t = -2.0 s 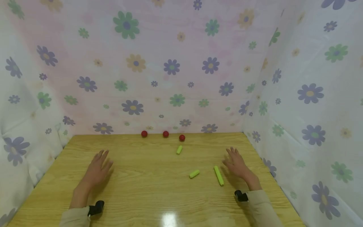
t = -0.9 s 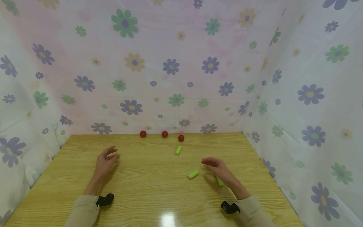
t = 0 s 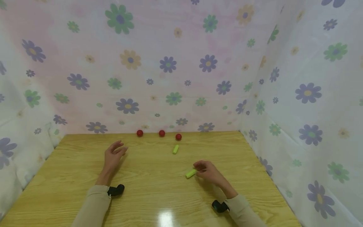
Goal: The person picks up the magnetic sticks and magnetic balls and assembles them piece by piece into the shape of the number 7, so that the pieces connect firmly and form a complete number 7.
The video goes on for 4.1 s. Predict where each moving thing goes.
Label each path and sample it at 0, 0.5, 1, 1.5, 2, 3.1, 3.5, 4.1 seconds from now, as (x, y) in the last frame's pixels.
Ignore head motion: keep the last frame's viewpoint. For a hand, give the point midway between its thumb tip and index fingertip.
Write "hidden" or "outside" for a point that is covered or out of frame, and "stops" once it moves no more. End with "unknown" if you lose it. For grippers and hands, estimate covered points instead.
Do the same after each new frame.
red magnetic ball: (140, 133) (140, 133) (140, 133) (140, 133) (140, 133) (139, 144) (139, 146) (140, 151)
left hand: (126, 145) (131, 142) (135, 137) (139, 130) (141, 127) (144, 143) (144, 146) (146, 152)
right hand: (198, 171) (195, 172) (193, 172) (192, 172) stops

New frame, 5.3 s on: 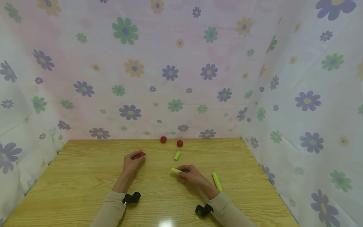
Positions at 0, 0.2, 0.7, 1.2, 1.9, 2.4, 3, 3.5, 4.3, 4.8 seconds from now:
red magnetic ball: (142, 155) (144, 155) (148, 156) (149, 158) (151, 160) stops
short yellow-green magnetic stick: (176, 171) (175, 170) (170, 169) (165, 166) (162, 163) stops
left hand: (146, 154) (148, 154) (151, 156) (152, 157) (155, 159) stops
right hand: (180, 172) (179, 171) (174, 170) (170, 168) (166, 165) (166, 163) (166, 162) (168, 162) stops

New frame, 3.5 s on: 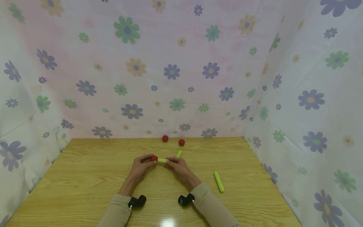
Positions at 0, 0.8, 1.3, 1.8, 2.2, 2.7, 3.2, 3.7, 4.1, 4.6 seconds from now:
right hand: (169, 161) (170, 161) (171, 162) (172, 167) (172, 178) (178, 187) (188, 179) (194, 166) (194, 160) (193, 154)

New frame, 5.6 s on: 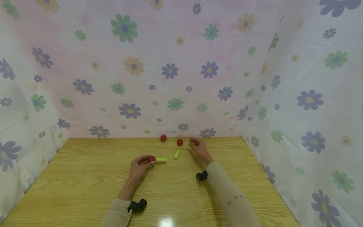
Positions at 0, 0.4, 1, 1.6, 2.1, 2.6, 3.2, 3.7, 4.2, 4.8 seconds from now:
red magnetic ball: (180, 143) (180, 143) (180, 143) (179, 142) (179, 142) (180, 142) (181, 141) (184, 140) (186, 140) (188, 141)
right hand: (193, 141) (190, 142) (185, 140) (184, 140) (184, 140) (184, 141) (184, 141) (187, 140) (189, 139) (191, 140)

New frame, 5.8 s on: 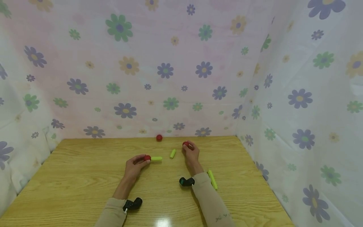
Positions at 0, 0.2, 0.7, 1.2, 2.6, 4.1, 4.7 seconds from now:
red magnetic ball: (186, 145) (186, 145) (182, 147) (178, 150) (170, 158) (167, 158) (166, 158)
right hand: (189, 144) (188, 144) (184, 146) (182, 149) (173, 156) (171, 156) (170, 156)

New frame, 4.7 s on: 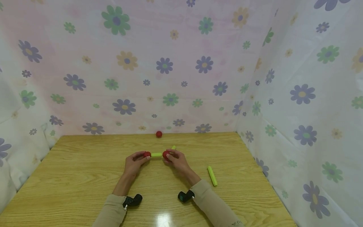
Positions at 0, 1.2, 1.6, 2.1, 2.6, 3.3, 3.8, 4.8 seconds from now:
right hand: (170, 153) (171, 154) (171, 155) (171, 156) (172, 159) (184, 159) (202, 161) (217, 169)

